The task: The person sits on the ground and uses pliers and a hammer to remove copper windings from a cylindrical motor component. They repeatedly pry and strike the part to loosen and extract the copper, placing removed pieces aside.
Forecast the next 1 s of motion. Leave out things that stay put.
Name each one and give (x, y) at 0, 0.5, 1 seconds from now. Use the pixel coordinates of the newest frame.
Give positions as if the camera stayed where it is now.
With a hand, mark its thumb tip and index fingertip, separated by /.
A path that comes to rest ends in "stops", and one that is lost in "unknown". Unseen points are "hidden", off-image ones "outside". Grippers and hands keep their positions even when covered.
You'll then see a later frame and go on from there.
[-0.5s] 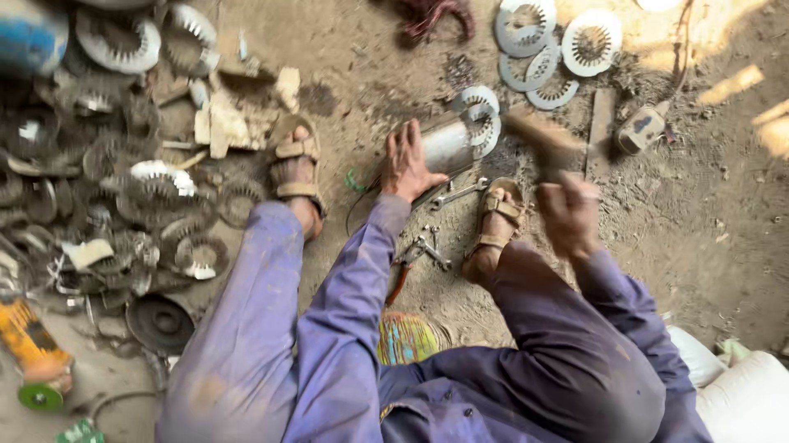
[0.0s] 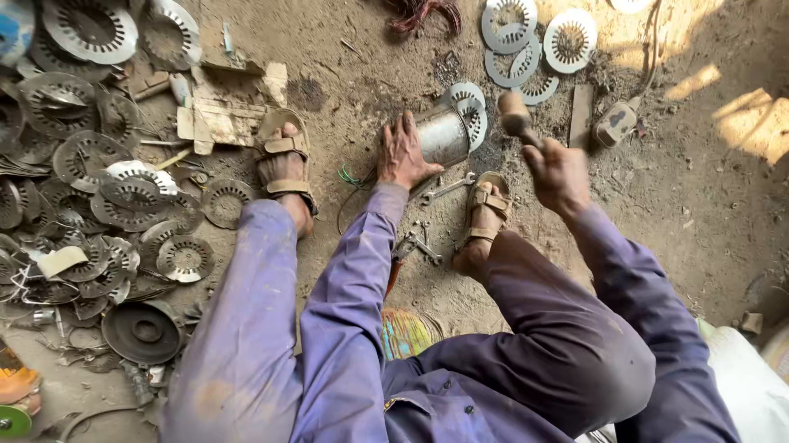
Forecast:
right hand: (528, 147)/(532, 151) (522, 148)/(532, 171) (524, 148)/(527, 165)

